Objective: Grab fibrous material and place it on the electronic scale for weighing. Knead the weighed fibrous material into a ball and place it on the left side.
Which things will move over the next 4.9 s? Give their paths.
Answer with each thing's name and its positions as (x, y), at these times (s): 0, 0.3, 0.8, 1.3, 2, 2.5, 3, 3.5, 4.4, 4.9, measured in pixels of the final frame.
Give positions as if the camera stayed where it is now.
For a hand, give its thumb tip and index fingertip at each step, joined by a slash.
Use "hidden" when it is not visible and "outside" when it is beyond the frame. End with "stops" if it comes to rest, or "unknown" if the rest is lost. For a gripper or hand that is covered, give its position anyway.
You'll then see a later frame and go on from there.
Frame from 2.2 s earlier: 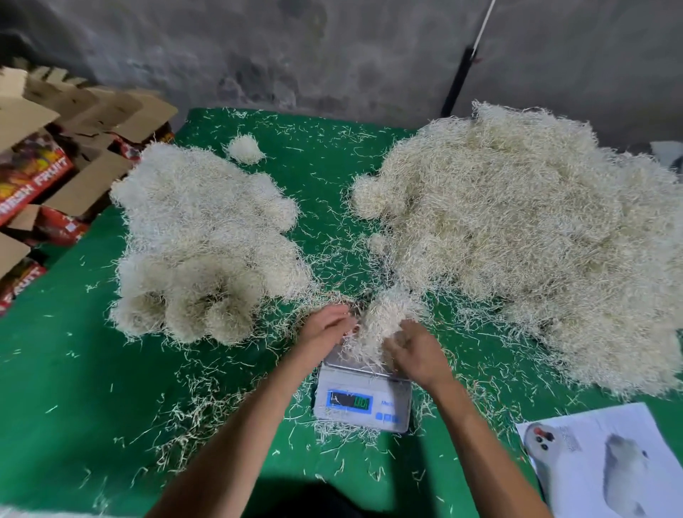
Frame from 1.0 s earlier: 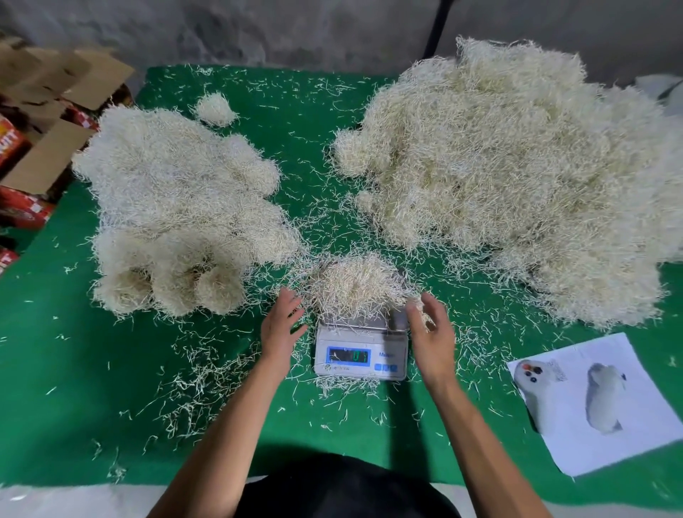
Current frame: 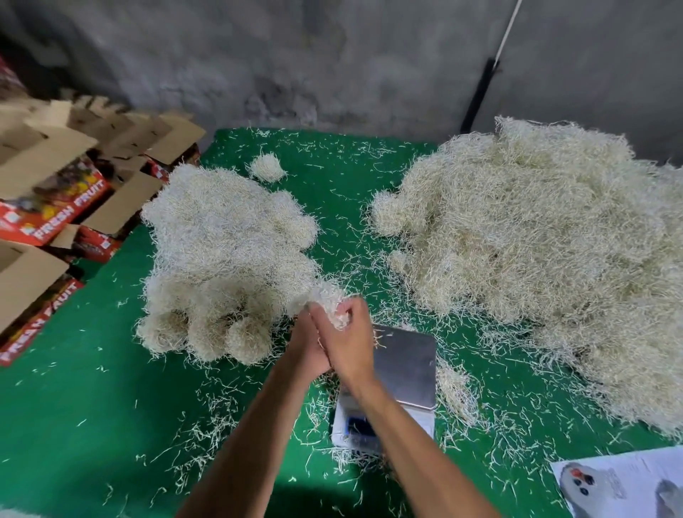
clump of pale shredded fibre: (329, 307) (316, 294) (288, 311) (258, 297) hidden hidden hidden hidden hidden hidden
clump of pale shredded fibre: hidden hidden hidden hidden hidden hidden (394, 289) (396, 281) (381, 279) (382, 279)
right hand: (317, 303)/(331, 313) (322, 307)/(311, 286) (266, 311)/(268, 285) (241, 294)/(269, 288) (366, 314)/(375, 288) (414, 297)/(429, 269) (419, 262)/(418, 262) (426, 254)/(417, 279) (412, 248)/(405, 258) unknown

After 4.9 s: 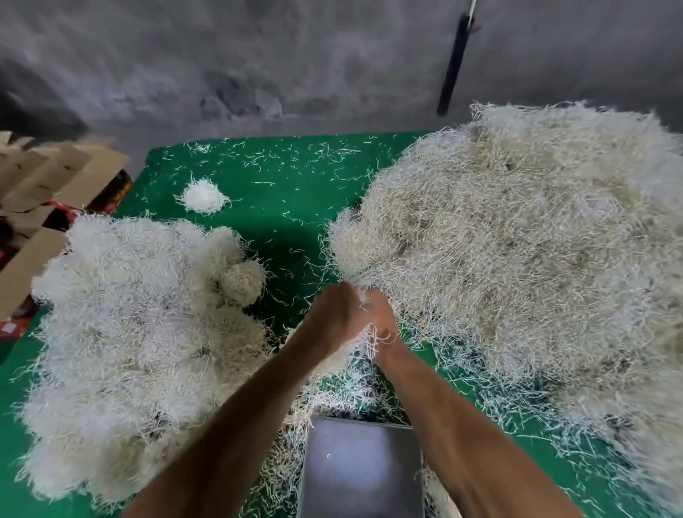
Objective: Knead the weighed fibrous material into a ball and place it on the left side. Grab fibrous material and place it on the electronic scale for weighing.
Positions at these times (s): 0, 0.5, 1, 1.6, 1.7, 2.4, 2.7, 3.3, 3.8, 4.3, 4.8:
clump of pale shredded fibre: (343, 347) (346, 342) (295, 354) (337, 341) (337, 347) (366, 413) (340, 483) (369, 431) (369, 466) stops

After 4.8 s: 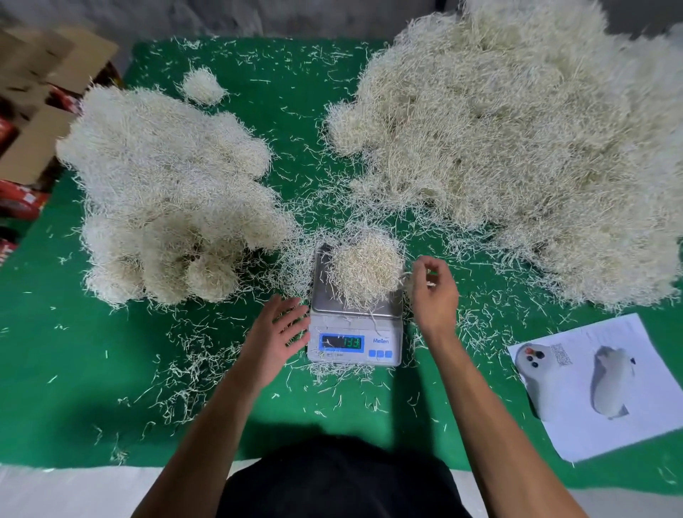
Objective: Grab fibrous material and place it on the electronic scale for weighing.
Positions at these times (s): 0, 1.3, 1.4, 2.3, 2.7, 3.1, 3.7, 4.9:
clump of pale shredded fibre: (365, 267) (329, 216) (315, 220) (307, 202) (274, 201) (309, 210) (278, 232) (277, 252)
left hand: (285, 302)/(299, 303) (336, 187)/(320, 196) (317, 198)/(303, 210) (277, 145)/(294, 156) (263, 156)/(271, 175) (315, 168)/(291, 186) (281, 204)/(280, 227) (282, 222)/(255, 240)
right hand: (418, 263)/(420, 259) (354, 139)/(353, 153) (374, 127)/(374, 142) (351, 115)/(351, 117) (343, 125)/(354, 131) (308, 141)/(326, 178) (358, 123)/(361, 127) (345, 150)/(361, 149)

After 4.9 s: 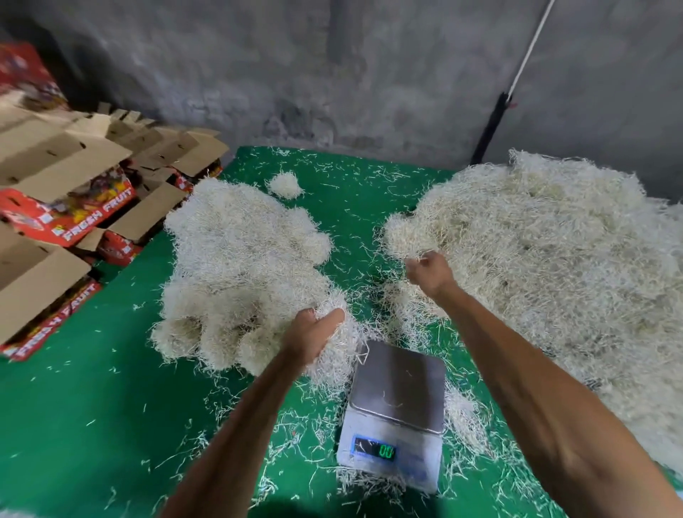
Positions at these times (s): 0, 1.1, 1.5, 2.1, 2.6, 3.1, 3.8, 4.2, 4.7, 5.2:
clump of pale shredded fibre: (333, 342) (396, 381) (395, 380) (395, 380) (401, 368) (384, 319) (374, 324) (377, 320) (353, 324) (371, 339)
left hand: (342, 315)/(317, 328) (375, 350)/(363, 340) (370, 355)/(362, 348) (358, 344)/(357, 367) (413, 388)/(413, 336) (401, 317)/(387, 301) (389, 316)/(372, 296) (396, 299)/(374, 303) (366, 307)/(346, 307) (383, 315)/(363, 311)
right hand: (406, 261)/(418, 261) (460, 352)/(459, 389) (447, 361)/(447, 391) (446, 368)/(447, 388) (405, 350)/(410, 364) (403, 278)/(401, 291) (385, 285)/(397, 312) (385, 285)/(391, 288) (422, 271)/(421, 276) (385, 282)/(376, 296)

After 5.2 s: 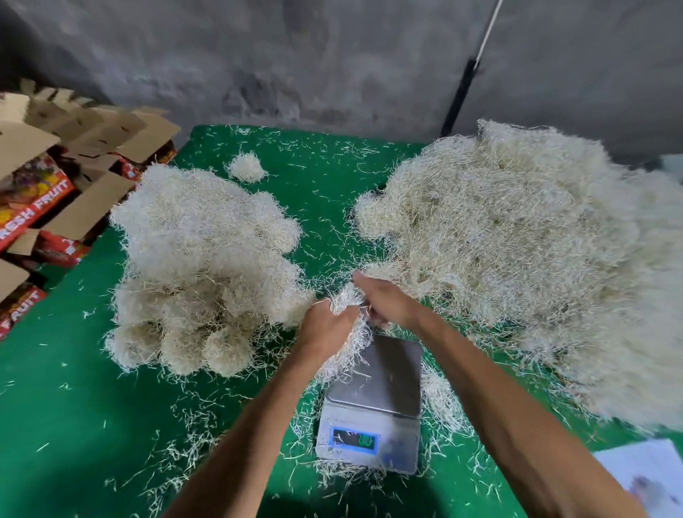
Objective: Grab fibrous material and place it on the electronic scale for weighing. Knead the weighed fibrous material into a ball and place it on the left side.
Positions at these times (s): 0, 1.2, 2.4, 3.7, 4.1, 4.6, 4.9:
clump of pale shredded fibre: (345, 331) (338, 348) (372, 372) (368, 369) (313, 401) (271, 332) (295, 305)
left hand: (355, 306)/(335, 302) (348, 315)/(314, 305) (325, 375)/(322, 363) (315, 378)/(317, 375) (308, 362)/(333, 374) (277, 307)/(303, 308) (283, 300)/(311, 314)
right hand: (354, 271)/(347, 285) (403, 298)/(405, 324) (400, 368)/(404, 341) (355, 394)/(384, 336) (311, 376)/(312, 397) (273, 330)/(261, 314) (281, 296)/(293, 298)

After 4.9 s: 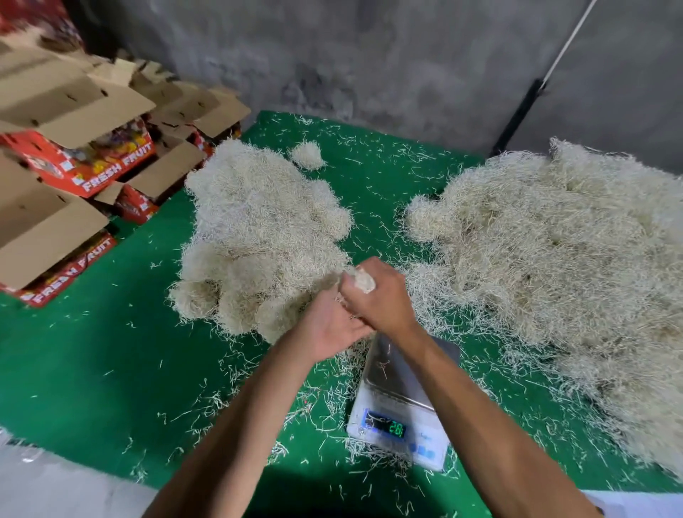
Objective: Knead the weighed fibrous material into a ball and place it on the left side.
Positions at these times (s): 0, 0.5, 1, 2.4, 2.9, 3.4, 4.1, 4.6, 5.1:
clump of pale shredded fibre: (359, 284) (320, 289) (311, 274) hidden hidden hidden hidden hidden hidden
clump of pale shredded fibre: (429, 290) (429, 290) (429, 290) (458, 280) (439, 283) (439, 283) (440, 284) (413, 266) (421, 280)
small tuft of loose fibre strands: (474, 404) (474, 404) (474, 404) (474, 404) (474, 404) (469, 378) hidden hidden hidden
left hand: (349, 278)/(369, 296) (316, 289)/(333, 290) (274, 247)/(305, 252) (444, 250)/(453, 265) (446, 308)/(447, 319) (464, 324)/(469, 332) (443, 258)/(437, 253) (406, 250)/(402, 255) (426, 254)/(431, 268)
right hand: (348, 274)/(356, 278) (304, 257)/(303, 254) (312, 251)/(321, 254) (417, 313)/(406, 319) (465, 333)/(458, 343) (489, 389)/(479, 379) (452, 291)/(450, 298) (447, 263)/(439, 262) (428, 264)/(415, 272)

